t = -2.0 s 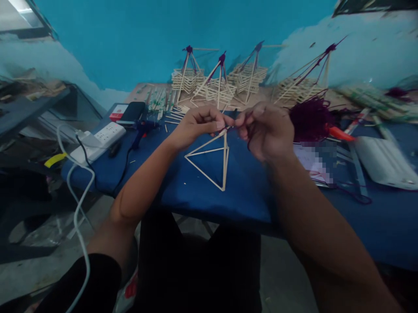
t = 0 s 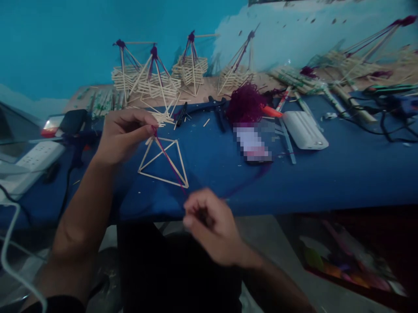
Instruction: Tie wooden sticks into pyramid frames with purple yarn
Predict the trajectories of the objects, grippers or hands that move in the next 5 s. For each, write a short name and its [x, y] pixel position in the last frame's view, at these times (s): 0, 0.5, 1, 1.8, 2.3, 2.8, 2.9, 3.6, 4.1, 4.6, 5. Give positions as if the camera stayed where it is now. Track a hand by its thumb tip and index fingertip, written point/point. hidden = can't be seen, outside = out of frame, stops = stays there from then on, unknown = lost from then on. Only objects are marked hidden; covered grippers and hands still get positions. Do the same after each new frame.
wooden stick pyramid frame: [162, 162] [169, 156] [168, 156] [162, 157] [164, 157] [164, 158] [164, 157] [157, 159] [160, 159] [152, 164] [155, 159]
strand of purple yarn: [171, 163] [151, 172] [183, 170] [183, 166] [184, 166] [183, 167] [183, 167] [185, 166] [176, 92] [125, 98] [123, 89]
left hand: [164, 126]/[155, 127] [160, 128]/[149, 121] [161, 129]/[153, 123] [164, 126]/[155, 123] [163, 127]/[157, 123] [162, 128]/[156, 122] [162, 128]/[156, 123] [164, 128]/[160, 126] [162, 126]/[160, 121] [158, 127]/[156, 131] [146, 118]/[150, 112]
right hand: [178, 225]/[186, 213] [200, 278]/[200, 280] unknown

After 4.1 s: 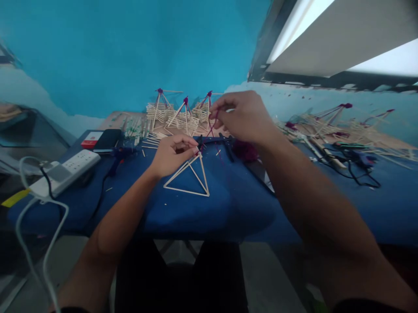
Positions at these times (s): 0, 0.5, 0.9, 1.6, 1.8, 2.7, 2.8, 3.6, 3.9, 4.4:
wooden stick pyramid frame: [192, 176] [190, 178] [188, 175] [184, 177] [184, 177] [186, 183] [185, 183] [179, 182] stops
strand of purple yarn: [210, 130] [175, 128] [178, 123] [188, 123] [193, 124] [200, 170] [197, 170] [189, 176] [188, 174] [188, 172]
left hand: [199, 151]/[196, 147] [199, 152]/[196, 154] [187, 143]/[190, 140] [184, 145]/[191, 146] [188, 146]/[193, 149] [191, 149]/[190, 153] [190, 149]/[189, 152] [191, 157]/[186, 154] [190, 157]/[185, 154] [192, 160]/[189, 155]
right hand: [215, 113]/[210, 115] [157, 116]/[155, 115] [154, 103]/[161, 109] [174, 103]/[178, 97] [182, 98]/[188, 95] [205, 167]/[200, 179] [199, 173]/[194, 182] [182, 184]/[181, 190] [184, 180]/[179, 172] [182, 179]/[182, 171]

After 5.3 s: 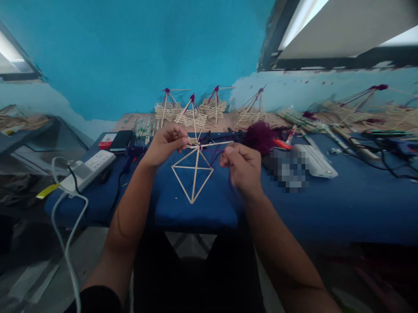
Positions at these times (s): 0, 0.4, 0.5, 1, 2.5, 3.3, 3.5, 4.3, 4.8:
wooden stick pyramid frame: [193, 170] [192, 165] [190, 168] [225, 165] [190, 168] [192, 166] [191, 167] [193, 165] [202, 164]
strand of purple yarn: [216, 155] [207, 131] [207, 128] [218, 128] [219, 150] [201, 150] [196, 158] [208, 140] [213, 135]
right hand: [225, 146]/[227, 165] [204, 116]/[216, 127] [207, 119]/[217, 127] [237, 113]/[230, 109] [218, 137]/[218, 137] [206, 158]/[199, 155] [201, 169]/[193, 164] [222, 126]/[226, 138] [213, 130]/[210, 130]

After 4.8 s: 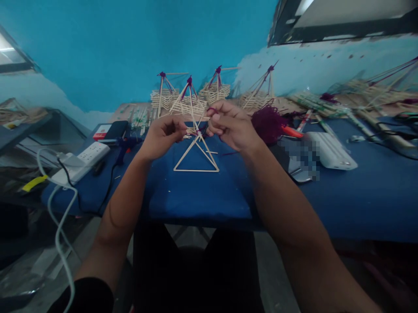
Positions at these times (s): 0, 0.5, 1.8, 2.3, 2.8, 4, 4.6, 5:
wooden stick pyramid frame: [197, 155] [197, 153] [199, 153] [200, 154] [203, 152] [200, 169] [168, 145] [149, 138]
strand of purple yarn: [208, 122] hidden [204, 129] [201, 132] [214, 123] [222, 142] [190, 116] [184, 113]
left hand: [190, 134]/[183, 131] [188, 135]/[193, 137] [176, 126]/[175, 125] [211, 139]/[197, 130] [207, 131]/[195, 132] [192, 136]/[191, 132] [150, 104]/[145, 108] [124, 98]/[120, 101]

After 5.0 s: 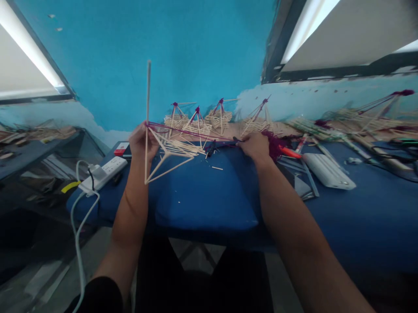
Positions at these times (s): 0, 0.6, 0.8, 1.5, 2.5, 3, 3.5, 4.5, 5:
wooden stick pyramid frame: [165, 155] [181, 154] [190, 160] [205, 158] [197, 161] [198, 161] [200, 162] [203, 169] [205, 167]
strand of purple yarn: [193, 134] [189, 156] [198, 163] [195, 144] [200, 146] [202, 146] [200, 146] [203, 148] [204, 148]
left hand: [149, 124]/[145, 126] [166, 128]/[165, 126] [176, 134]/[176, 131] [192, 139]/[193, 136] [194, 145]/[198, 131] [204, 149]/[198, 134] [202, 148]/[195, 136] [197, 149]/[202, 142] [198, 148]/[205, 146]
right hand: [238, 144]/[242, 141] [225, 155]/[224, 144] [223, 144]/[222, 139] [199, 160]/[184, 147] [203, 149]/[201, 156] [205, 145]/[200, 151] [205, 145]/[199, 150] [208, 147]/[200, 148] [208, 147]/[200, 148]

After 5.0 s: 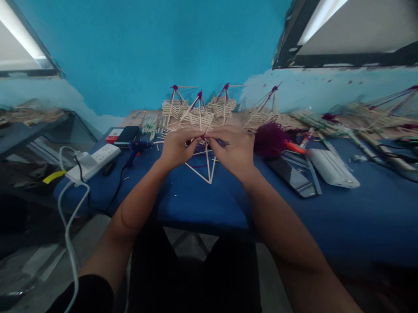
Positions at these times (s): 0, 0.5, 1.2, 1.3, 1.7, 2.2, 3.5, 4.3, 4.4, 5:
wooden stick pyramid frame: [204, 159] [200, 157] [204, 166] [203, 167] [206, 160] [210, 158] [201, 165] [203, 175] [202, 178] [201, 166]
strand of purple yarn: [204, 138] [200, 136] [209, 149] [211, 149] [208, 137] [206, 137] [209, 148] [208, 168] [208, 173] [209, 140]
left hand: [198, 138]/[206, 135] [194, 132]/[197, 129] [205, 143]/[208, 144] [207, 146]/[210, 147] [205, 137]/[209, 138] [201, 128]/[204, 125] [197, 135]/[198, 131] [203, 142]/[200, 137] [205, 145]/[202, 140] [203, 143]/[208, 143]
right hand: [210, 137]/[201, 138] [202, 142]/[196, 144] [211, 139]/[212, 142] [213, 140]/[215, 143] [208, 139]/[206, 147] [208, 136]/[209, 144] [217, 153]/[211, 157] [208, 123]/[209, 159] [206, 124]/[207, 159] [215, 129]/[210, 130]

